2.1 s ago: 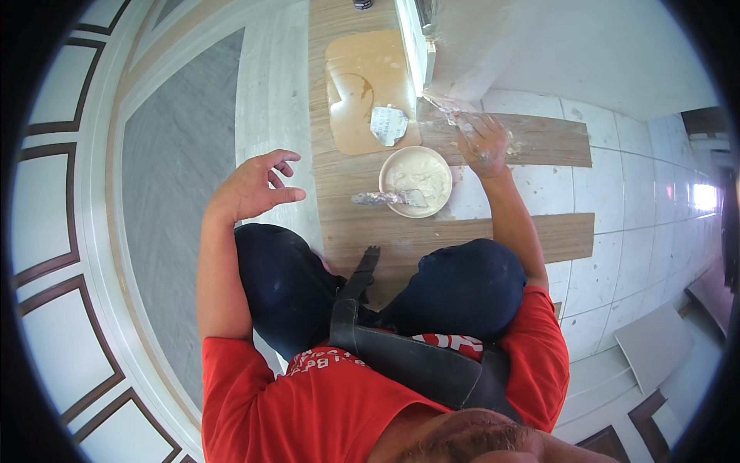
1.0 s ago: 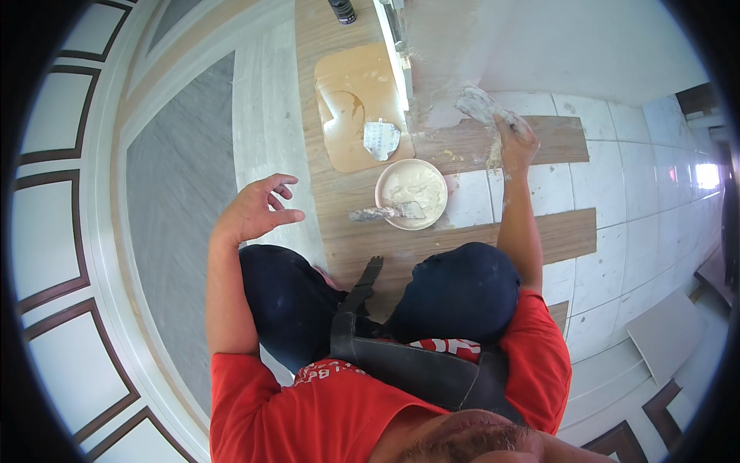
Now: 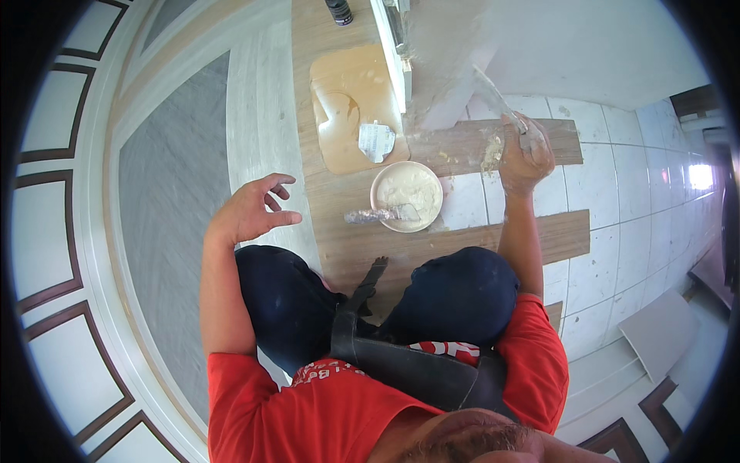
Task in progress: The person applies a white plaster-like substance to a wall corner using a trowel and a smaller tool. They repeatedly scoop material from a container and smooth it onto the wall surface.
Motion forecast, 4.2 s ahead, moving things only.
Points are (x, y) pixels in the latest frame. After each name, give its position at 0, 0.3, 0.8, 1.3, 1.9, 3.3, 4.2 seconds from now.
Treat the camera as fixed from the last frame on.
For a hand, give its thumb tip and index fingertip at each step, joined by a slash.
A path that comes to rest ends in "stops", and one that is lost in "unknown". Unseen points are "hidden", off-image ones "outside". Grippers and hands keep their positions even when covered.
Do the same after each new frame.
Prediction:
wide plaster-covered scraper: (497, 98) (461, 99) (442, 129) (479, 89) (445, 108) (466, 111) (487, 75)
right hand: (503, 119)/(511, 107) (477, 102)/(482, 97) (459, 151)/(452, 144) (500, 116)/(496, 99) (463, 115)/(471, 111) (491, 129)/(488, 119) (504, 105)/(509, 87)

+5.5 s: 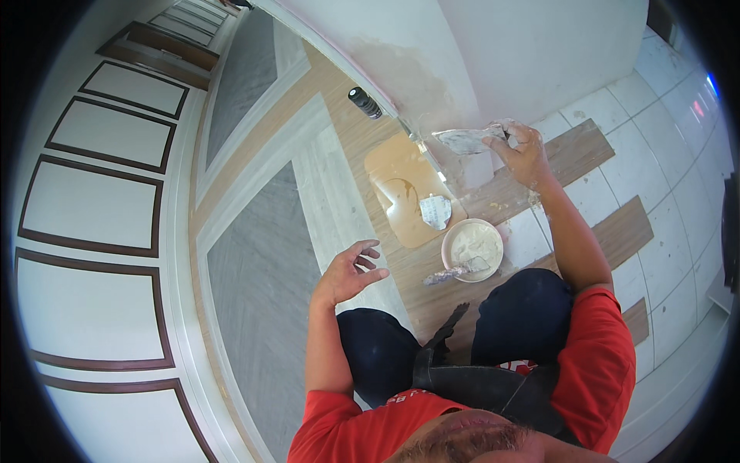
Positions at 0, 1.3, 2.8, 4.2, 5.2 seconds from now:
wide plaster-covered scraper: (467, 140) (465, 154) (446, 103) (448, 129) (449, 106)
right hand: (485, 140)/(488, 130) (485, 153)/(479, 147) (469, 102)/(463, 94) (469, 129)/(463, 125) (470, 101)/(472, 93)

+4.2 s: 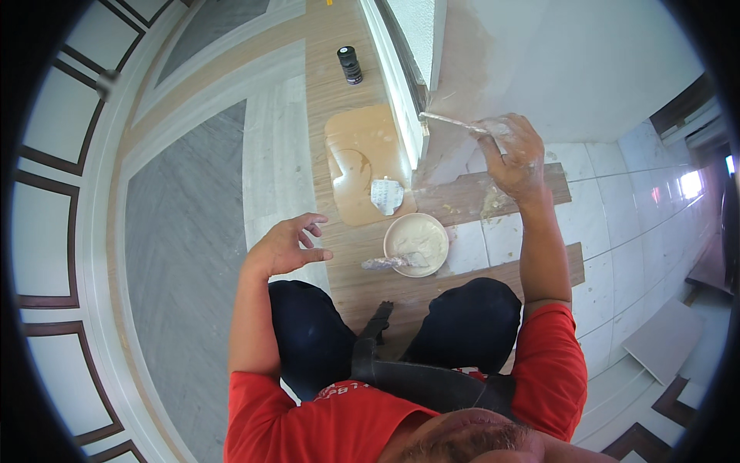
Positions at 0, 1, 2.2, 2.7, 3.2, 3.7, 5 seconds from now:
wide plaster-covered scraper: (460, 124) (469, 103) (486, 121) (489, 83) (635, 106) (609, 138) (598, 227)
left hand: (331, 258)/(323, 222) (328, 257)/(322, 221) (330, 257)/(325, 220) (328, 258)/(322, 221) (329, 248)/(327, 214) (346, 141)/(341, 121) (405, 188)/(402, 188)
right hand: (480, 132)/(478, 126) (492, 108)/(495, 101) (501, 134)/(502, 126) (507, 95)/(508, 83) (663, 90)/(659, 55) (635, 145)/(636, 133) (615, 241)/(612, 239)

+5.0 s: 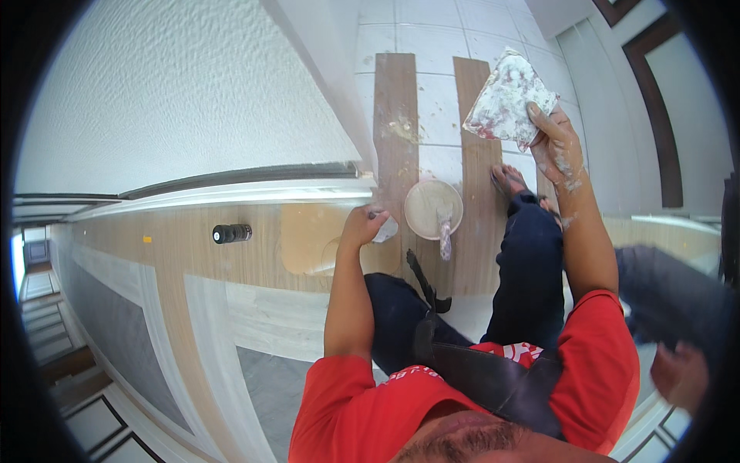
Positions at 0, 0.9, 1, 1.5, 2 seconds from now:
wide plaster-covered scraper: (510, 102) (475, 21) (431, 12) (460, 84) (440, 154)
small white plaster-covered scraper: (386, 228) (384, 236) (362, 242) (370, 221) (373, 219)
left hand: (385, 215)/(381, 214) (384, 249)/(375, 238) (362, 252)/(352, 240) (410, 232)/(399, 234) (408, 228)/(390, 234)
right hand: (532, 104)/(521, 90) outside outside (458, 77)/(457, 71) (431, 157)/(427, 138)

